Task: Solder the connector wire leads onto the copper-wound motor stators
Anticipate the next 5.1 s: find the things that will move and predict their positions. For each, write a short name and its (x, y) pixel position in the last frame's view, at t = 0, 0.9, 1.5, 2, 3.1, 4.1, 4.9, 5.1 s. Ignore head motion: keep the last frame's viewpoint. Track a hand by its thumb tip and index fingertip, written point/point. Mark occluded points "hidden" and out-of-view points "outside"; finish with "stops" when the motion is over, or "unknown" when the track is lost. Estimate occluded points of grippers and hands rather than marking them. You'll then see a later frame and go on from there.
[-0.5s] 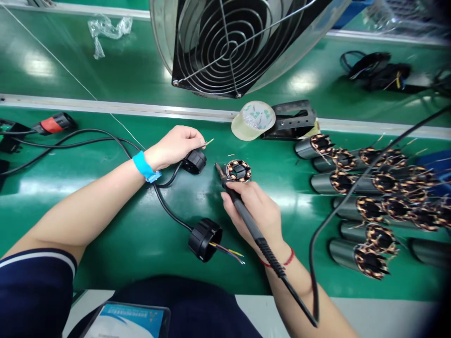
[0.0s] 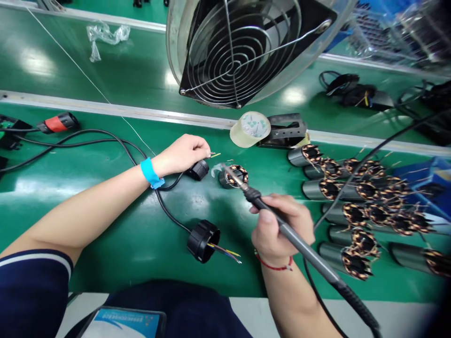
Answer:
grey soldering iron: (290, 235) (300, 222) (303, 221) (303, 214) (254, 175) (267, 182) (295, 213) (288, 234)
thin solder wire: (132, 130) (158, 136) (160, 137) (163, 138) (152, 135) (153, 140) (151, 135) (154, 133)
black connector cap with wire leads: (198, 170) (212, 177) (213, 176) (213, 176) (212, 177) (218, 178) (210, 173) (210, 173)
left hand: (209, 154)/(207, 160) (222, 159)/(219, 167) (223, 159)/(218, 167) (222, 159)/(219, 166) (219, 159)/(218, 163) (227, 168)/(227, 170) (215, 160)/(215, 165) (216, 159)/(215, 164)
right hand: (257, 206)/(260, 198) (267, 199)/(269, 191) (271, 198)/(272, 191) (273, 195)/(279, 182) (233, 171)/(245, 150) (236, 169)/(260, 150) (258, 182)/(267, 160) (262, 207)/(274, 191)

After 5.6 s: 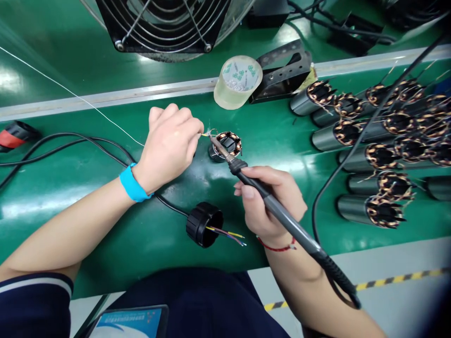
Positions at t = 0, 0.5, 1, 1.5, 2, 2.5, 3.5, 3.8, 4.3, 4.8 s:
grey soldering iron: (276, 208) (275, 207) (277, 207) (283, 165) (250, 154) (247, 162) (248, 163) (260, 162) (261, 160) (254, 165)
thin solder wire: (116, 125) (119, 126) (118, 126) (112, 123) (92, 107) (74, 127) (92, 109) (96, 128) (121, 90) (119, 95)
black connector cap with wire leads: hidden hidden hidden hidden (186, 149) (184, 151) (197, 161) (201, 163) stops
left hand: (200, 132)/(199, 141) (203, 131)/(201, 141) (199, 131)/(199, 139) (198, 131)/(197, 136) (188, 120)/(193, 124) (187, 130)/(181, 137) (200, 153)/(200, 158) (200, 139)/(199, 144) (212, 152)/(211, 157) (212, 155)/(211, 158)
right hand: (241, 187)/(243, 171) (240, 186)/(243, 169) (242, 186)/(245, 170) (243, 148)/(245, 109) (231, 149)/(231, 122) (232, 152)/(229, 124) (225, 157)/(228, 127) (224, 156)/(236, 120) (226, 153)/(241, 119) (226, 155)/(238, 123)

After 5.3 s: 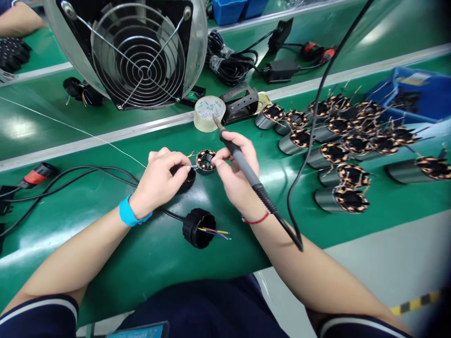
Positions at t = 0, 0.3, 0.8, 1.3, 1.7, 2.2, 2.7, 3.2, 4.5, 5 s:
grey soldering iron: (244, 166) (218, 172) (262, 191) (261, 217) (257, 216) (260, 215) (261, 216) (260, 217) (257, 188) (227, 166)
thin solder wire: (118, 149) (117, 155) (124, 157) (131, 163) (132, 164) (133, 164) (134, 164) (133, 164) (130, 163) (117, 153)
left hand: (187, 167)/(190, 173) (183, 166)/(186, 173) (183, 167)/(186, 173) (184, 168)/(185, 173) (184, 167)/(186, 172) (185, 167)/(186, 172) (185, 166)/(186, 172) (185, 166)/(186, 171) (186, 165)/(187, 170) (190, 174)/(181, 149)
right hand: (212, 162)/(219, 138) (200, 167)/(196, 145) (229, 179)/(229, 160) (225, 201)/(228, 189) (225, 201)/(227, 191) (228, 200)/(231, 188) (229, 200)/(232, 191) (228, 201)/(230, 192) (220, 170)/(217, 147) (207, 166)/(206, 144)

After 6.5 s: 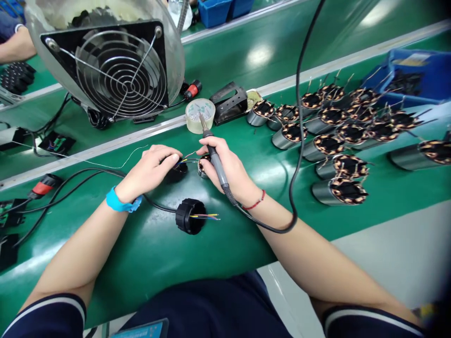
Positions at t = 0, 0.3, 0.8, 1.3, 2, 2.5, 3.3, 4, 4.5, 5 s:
grey soldering iron: (216, 162) (221, 161) (219, 161) (224, 159) (210, 170) (212, 166) (208, 166) (212, 171) (391, 188) (238, 186)
thin solder wire: (99, 166) (99, 166) (99, 166) (99, 166) (99, 166) (99, 166) (99, 166) (63, 168) (83, 177) (69, 188)
copper-wound motor stator: (205, 166) (206, 167) (205, 168) (207, 168) (201, 166) (202, 163) (197, 162) (165, 139) stops
copper-wound motor stator: (340, 192) (340, 192) (340, 192) (340, 192) (340, 192) (340, 192) (340, 192) (340, 192) (336, 190) (217, 175)
black connector cap with wire leads: (175, 169) (176, 171) (181, 172) (179, 174) (181, 175) (181, 181) (181, 180) (158, 160) stops
left hand: (182, 158)/(183, 159) (190, 160)/(186, 167) (201, 158)/(194, 165) (199, 159)/(192, 168) (193, 159)/(186, 164) (195, 162)/(189, 171) (189, 159)/(187, 167) (132, 154)/(128, 158) (184, 177)/(177, 184) (185, 173)/(185, 178)
right hand: (205, 163)/(201, 143) (205, 158)/(202, 141) (207, 155)/(202, 139) (212, 155)/(207, 137) (201, 169)/(192, 149) (200, 163)/(192, 151) (196, 166)/(191, 148) (199, 168)/(193, 157) (341, 196)/(344, 182) (234, 187)/(219, 182)

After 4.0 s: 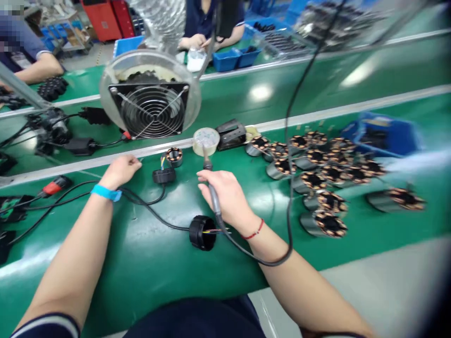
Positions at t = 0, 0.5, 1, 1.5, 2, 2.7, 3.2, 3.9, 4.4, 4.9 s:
grey soldering iron: (212, 191) (357, 223) (233, 207) (215, 195) (213, 190) (208, 191) (255, 234) (245, 227) (240, 223) (231, 212)
thin solder wire: (85, 172) (115, 184) (96, 191) (86, 198) (114, 187) (117, 190) (129, 196) (151, 192) (138, 200) (128, 185)
copper-wound motor stator: (324, 224) (319, 222) (215, 195) (201, 194) (199, 193) (198, 192) stops
black connector cap with wire leads: (202, 232) (202, 232) (202, 232) (202, 232) (202, 232) (202, 232) (201, 231) (205, 236) (205, 233) (184, 206)
left hand: (141, 166)/(137, 169) (187, 193)/(180, 198) (187, 189)/(187, 194) (186, 203)/(186, 210) (193, 191)/(187, 201) (197, 202)/(197, 211) (193, 212)/(196, 216) (220, 225)/(212, 227) (210, 219)/(211, 223) (187, 189)/(184, 197)
right hand: (201, 186)/(196, 177) (319, 226)/(322, 214) (230, 207)/(217, 201) (203, 203)/(195, 187) (197, 203)/(199, 184) (193, 198)/(196, 183) (228, 231)/(226, 212) (220, 223)/(225, 205) (214, 216)/(224, 201) (212, 198)/(214, 182)

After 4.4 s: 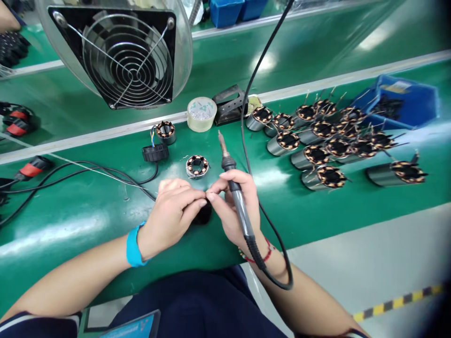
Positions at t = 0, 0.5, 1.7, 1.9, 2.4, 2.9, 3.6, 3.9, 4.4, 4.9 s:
grey soldering iron: (238, 202) (228, 190) (223, 182) (218, 184) (249, 207) (243, 202) (237, 201) (237, 202) (237, 197) (209, 168)
thin solder wire: (116, 179) (110, 161) (112, 161) (112, 161) (113, 157) (116, 158) (118, 159) (119, 160) (118, 159) (115, 158)
black connector cap with wire leads: (200, 212) (178, 186) (182, 208) (174, 195) (155, 196) stops
left hand: (205, 199)/(207, 203) (180, 168)/(178, 177) (191, 193)/(193, 202) (185, 177)/(184, 185) (176, 162)/(178, 170) stops
right hand: (209, 195)/(221, 178) (207, 177)/(210, 158) (190, 175)/(196, 157) (198, 173)/(195, 155) (217, 189)/(217, 178) (216, 188)/(215, 178) (213, 189)/(211, 178) (213, 190)/(212, 179) (213, 187)/(214, 171) (193, 165)/(189, 143)

